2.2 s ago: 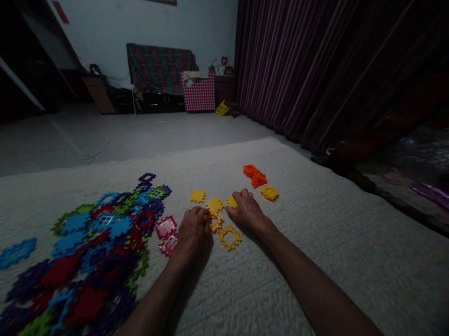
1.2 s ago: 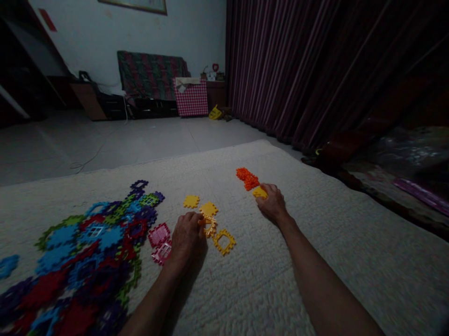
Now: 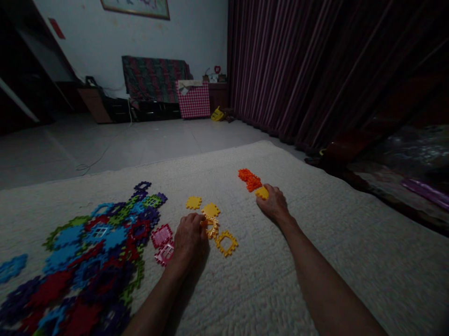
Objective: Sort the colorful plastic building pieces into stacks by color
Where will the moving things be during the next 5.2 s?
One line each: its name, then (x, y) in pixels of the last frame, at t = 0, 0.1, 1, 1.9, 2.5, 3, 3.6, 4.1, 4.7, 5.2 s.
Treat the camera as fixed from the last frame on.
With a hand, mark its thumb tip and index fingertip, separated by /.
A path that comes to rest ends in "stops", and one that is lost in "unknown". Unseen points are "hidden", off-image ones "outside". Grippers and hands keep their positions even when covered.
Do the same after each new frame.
solid yellow square piece: (211, 211) (211, 211) (216, 209) (227, 203) (263, 184) (263, 192) stops
solid yellow square piece: (194, 203) (194, 203) (194, 203) (194, 203) (194, 203) (194, 203) (194, 203) (193, 201) (222, 207) (222, 203)
left hand: (202, 225)/(206, 220) (202, 225)/(206, 220) (205, 223)/(208, 221) (203, 223)/(205, 219) (201, 223)/(203, 217) (201, 222)/(204, 218) (188, 217)/(191, 209) (190, 219)/(193, 216) stops
right hand: (259, 197)/(264, 186) (260, 197)/(264, 186) (227, 214)/(214, 207) (229, 209)/(224, 195) (260, 189)/(260, 175) (260, 197)/(262, 180) (252, 195)/(255, 179) (194, 207)/(192, 194) (222, 213)/(220, 206) (222, 212)/(216, 194)

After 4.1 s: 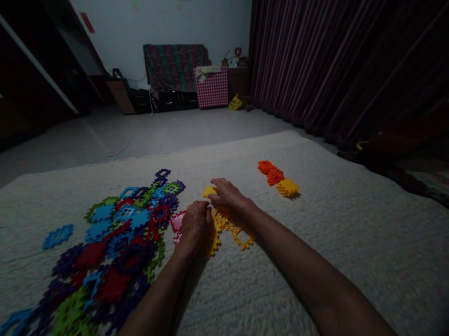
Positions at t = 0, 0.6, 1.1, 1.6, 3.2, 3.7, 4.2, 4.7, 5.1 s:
solid yellow square piece: (210, 191) (240, 199) (240, 195) (243, 199) (291, 183) (288, 185) stops
left hand: (207, 209)/(210, 206) (207, 209)/(209, 206) (208, 209)/(210, 206) (208, 209)/(210, 206) (208, 209)/(210, 207) (208, 209)/(210, 207) (208, 209)/(210, 208) (199, 213)/(202, 205) (214, 250)/(218, 237)
right hand: (211, 197)/(210, 183) (240, 205)/(237, 198) (240, 205)/(235, 186) (245, 207)/(242, 195) (292, 191)/(286, 170) (289, 188)/(287, 170) (286, 189)/(283, 173) (238, 218)/(230, 204) (228, 227)/(222, 218)

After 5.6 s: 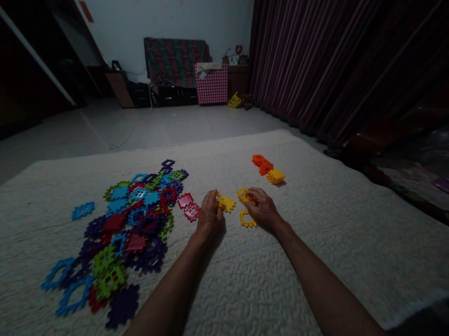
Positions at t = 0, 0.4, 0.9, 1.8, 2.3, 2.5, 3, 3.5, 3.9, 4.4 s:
yellow window piece: (244, 194) (242, 193) (245, 192) (259, 194) (273, 182) (284, 178) (285, 180) (284, 181) stops
yellow lattice piece: (221, 201) (224, 196) (226, 198) (224, 197) (223, 197) (222, 196) (224, 197) (223, 196) (224, 194) (227, 193)
left hand: (217, 208)/(217, 190) (224, 202)/(221, 189) (226, 204)/(224, 192) (220, 197)/(222, 193) (219, 196)/(221, 193) (219, 196)/(221, 193) (220, 196)/(221, 194) (219, 196)/(220, 193) (218, 195)/(220, 191) (222, 199)/(220, 188)
right hand: (247, 201)/(244, 195) (245, 201)/(243, 196) (247, 201)/(246, 198) (263, 193)/(260, 192) (268, 189)/(273, 174) (280, 181)/(287, 170) (278, 183)/(290, 172) (275, 184)/(286, 173) (263, 185)/(263, 175) (231, 203)/(230, 187)

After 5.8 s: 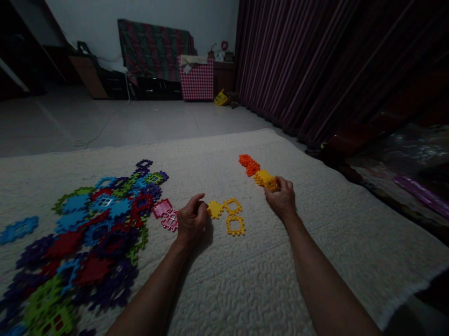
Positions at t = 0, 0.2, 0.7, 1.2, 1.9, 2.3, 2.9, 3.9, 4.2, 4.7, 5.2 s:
yellow arch frame piece: (232, 206) (232, 206) (229, 207) (234, 203) (246, 187) (274, 183) (273, 185) (272, 186) (272, 186) hidden hidden
solid yellow square piece: (215, 209) (215, 209) (215, 209) (215, 209) (215, 209) (215, 209) (215, 209) (213, 210) (233, 190) (274, 186) (272, 185)
right hand: (266, 188)/(274, 177) (266, 186)/(273, 175) (239, 212)/(226, 208) (241, 199)/(230, 191) (242, 189)/(246, 176) (270, 187)/(277, 177) (269, 185)/(278, 174) (211, 217)/(209, 202) (230, 195)/(232, 178) (269, 188)/(279, 176) (266, 187)/(274, 173)

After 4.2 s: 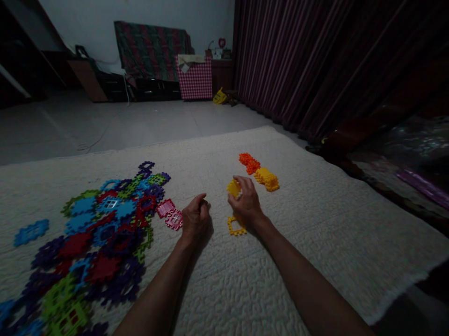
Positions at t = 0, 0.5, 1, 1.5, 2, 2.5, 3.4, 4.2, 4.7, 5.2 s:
yellow square frame piece: (236, 226) (236, 226) (236, 226) (235, 226) (233, 213) (233, 219) (276, 184) (273, 187) stops
solid yellow square piece: (234, 189) (274, 183) (272, 183) (275, 186) (275, 186) (275, 186) hidden hidden hidden hidden
solid red square piece: (75, 245) (75, 245) (75, 245) (75, 245) (75, 245) (75, 245) (75, 245) (75, 245) (75, 246) (132, 220)
left hand: (204, 205)/(207, 196) (204, 205)/(206, 196) (204, 205)/(207, 196) (203, 204)/(208, 196) (206, 214)/(211, 207) (204, 212)/(210, 206) (205, 212)/(210, 206) (202, 214)/(208, 204) (75, 249)/(86, 233) (123, 214)/(128, 208)
right hand: (231, 194)/(232, 177) (270, 186)/(279, 174) (266, 185)/(274, 171) (239, 227)/(231, 218) (243, 220)/(238, 220) (231, 228)/(233, 212) (269, 188)/(280, 174) (230, 203)/(225, 191) (168, 222)/(166, 211) (172, 218)/(172, 203)

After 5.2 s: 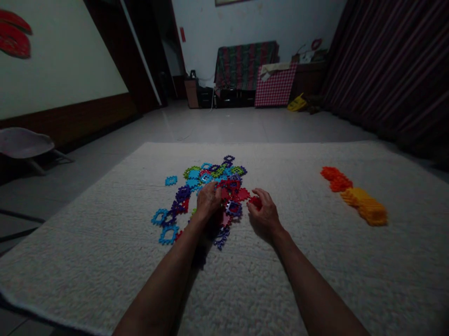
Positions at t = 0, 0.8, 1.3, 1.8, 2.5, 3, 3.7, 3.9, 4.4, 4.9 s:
bunch of red pieces: hidden (209, 173) (233, 184) (239, 186) (248, 195) (254, 193) (255, 192) (255, 192) (255, 192) (245, 194)
left hand: (218, 187)/(219, 184) (209, 174)/(207, 171) (226, 179)/(229, 177) (232, 187)/(232, 183) (240, 188)/(240, 182) (245, 191)/(246, 182) (248, 190)/(250, 182) (248, 190)/(252, 183) (248, 188)/(251, 180) (224, 200)/(229, 192)
right hand: (250, 202)/(251, 191) (253, 201)/(249, 193) (257, 198)/(252, 191) (255, 199)/(252, 191) (253, 201)/(251, 189) (254, 200)/(255, 186) (258, 198)/(257, 189) (256, 199)/(255, 190) (257, 194)/(259, 187) (253, 201)/(251, 194)

